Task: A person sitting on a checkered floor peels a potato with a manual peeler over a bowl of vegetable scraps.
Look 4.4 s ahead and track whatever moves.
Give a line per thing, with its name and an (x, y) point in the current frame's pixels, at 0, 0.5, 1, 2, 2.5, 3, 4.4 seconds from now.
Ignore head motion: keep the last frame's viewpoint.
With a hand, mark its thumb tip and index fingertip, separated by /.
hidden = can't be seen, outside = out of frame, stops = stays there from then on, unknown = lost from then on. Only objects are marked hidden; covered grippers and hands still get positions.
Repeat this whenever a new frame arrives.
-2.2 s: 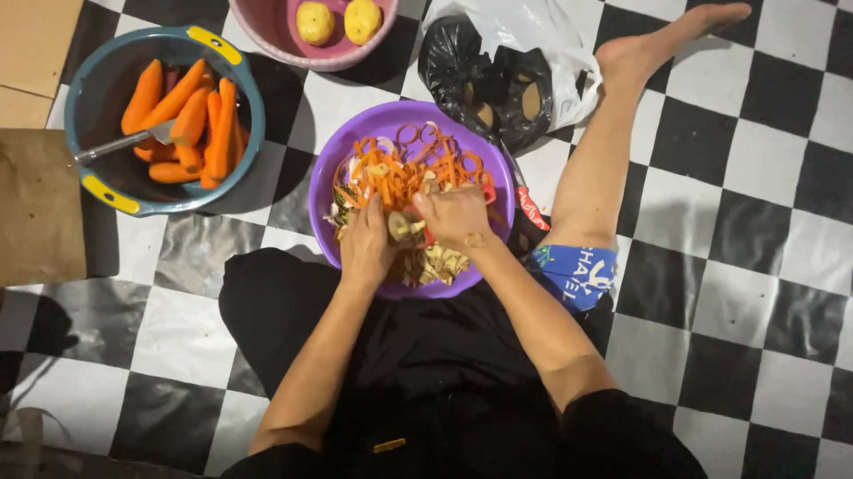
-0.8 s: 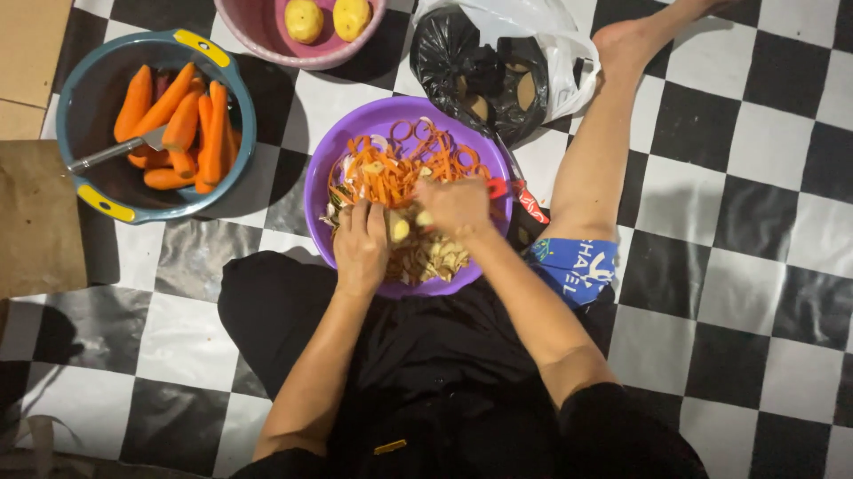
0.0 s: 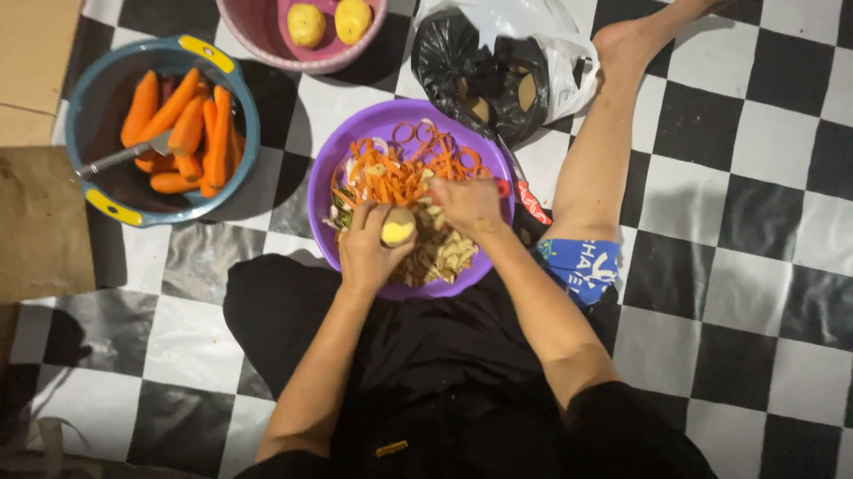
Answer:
red vegetable peeler: (469, 204) (462, 203) (460, 209) (452, 213) (446, 212) (460, 202) (434, 207)
right hand: (433, 188)/(447, 200) (419, 198)/(439, 204) (430, 188)/(448, 205) (419, 197)/(439, 215) (412, 201)/(430, 210) (417, 197)/(434, 202) (399, 202)/(420, 213)

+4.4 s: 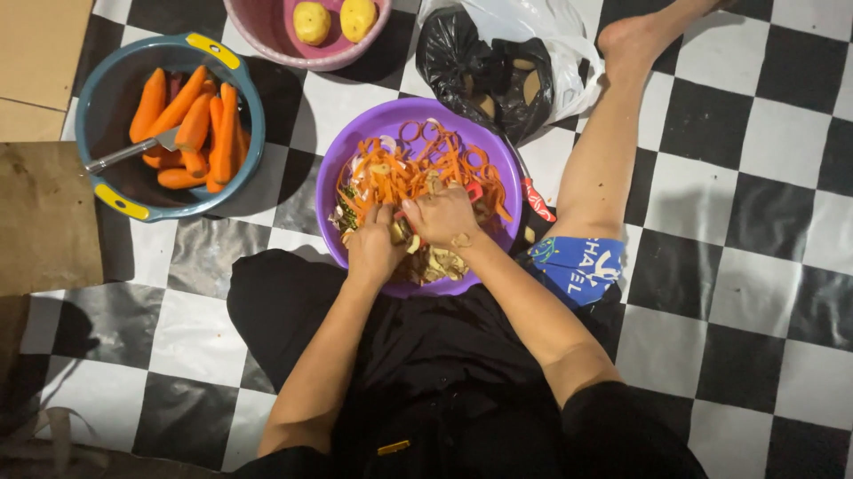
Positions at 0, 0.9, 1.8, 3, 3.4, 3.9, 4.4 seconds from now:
red vegetable peeler: (439, 210) (448, 210) (454, 208) (447, 215) (453, 211) (452, 212) (465, 206)
right hand: (403, 205)/(425, 216) (418, 194)/(442, 212) (420, 191)/(441, 210) (409, 202)/(434, 218) (424, 188)/(447, 215) (420, 189)/(446, 211) (435, 187)/(456, 204)

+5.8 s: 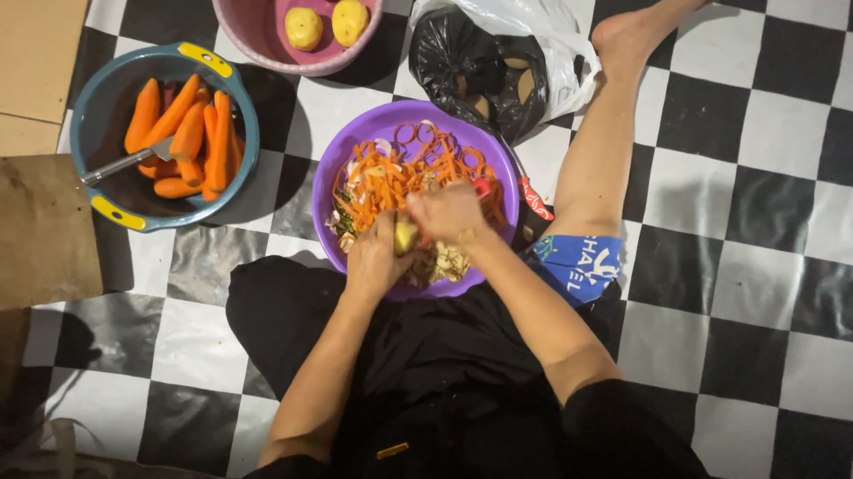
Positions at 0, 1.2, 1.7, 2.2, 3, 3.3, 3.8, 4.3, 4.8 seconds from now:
partly peeled potato: (403, 234) (386, 219) (408, 249) (406, 239) (400, 237) (400, 233) (388, 226) (397, 233) (397, 233)
red vegetable peeler: (449, 213) (447, 211) (436, 222) (466, 210) (446, 214) (461, 211) (457, 212) (442, 214) (450, 215)
left hand: (418, 253)/(393, 213) (405, 231)/(380, 203) (425, 279)/(415, 239) (423, 259)/(408, 219) (411, 253)/(398, 216) (411, 248)/(397, 211) (415, 244)/(383, 204) (415, 255)/(393, 209) (416, 252)/(397, 210)
right hand: (406, 200)/(430, 213) (430, 179)/(445, 212) (417, 194)/(429, 221) (429, 197)/(449, 207) (403, 208)/(428, 221) (432, 190)/(453, 210) (430, 189)/(451, 211) (400, 209)/(420, 215) (424, 192)/(443, 212)

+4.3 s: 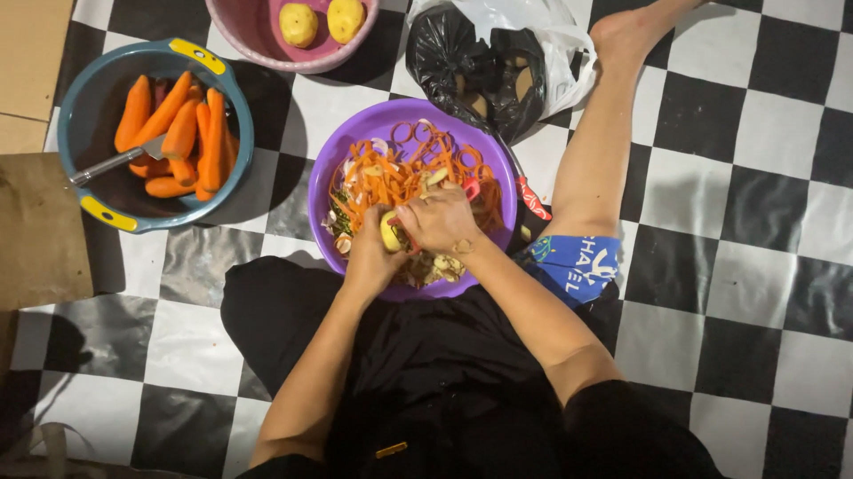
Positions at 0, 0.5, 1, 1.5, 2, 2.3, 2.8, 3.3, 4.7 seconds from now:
red vegetable peeler: (439, 213) (447, 213) (450, 212) (444, 218) (455, 210) (466, 211) (453, 212) (448, 212) (473, 203)
left hand: (412, 254)/(389, 208) (412, 251)/(393, 208) (416, 251)/(388, 206) (403, 250)/(387, 213) (409, 254)/(378, 213) (411, 254)/(403, 219) (411, 250)/(392, 202) stops
right hand: (397, 208)/(417, 213) (421, 191)/(440, 210) (421, 189)/(442, 210) (401, 198)/(425, 217) (427, 185)/(448, 211) (430, 191)/(451, 212) (413, 197)/(435, 212) (409, 203)/(433, 212) (437, 177)/(453, 201)

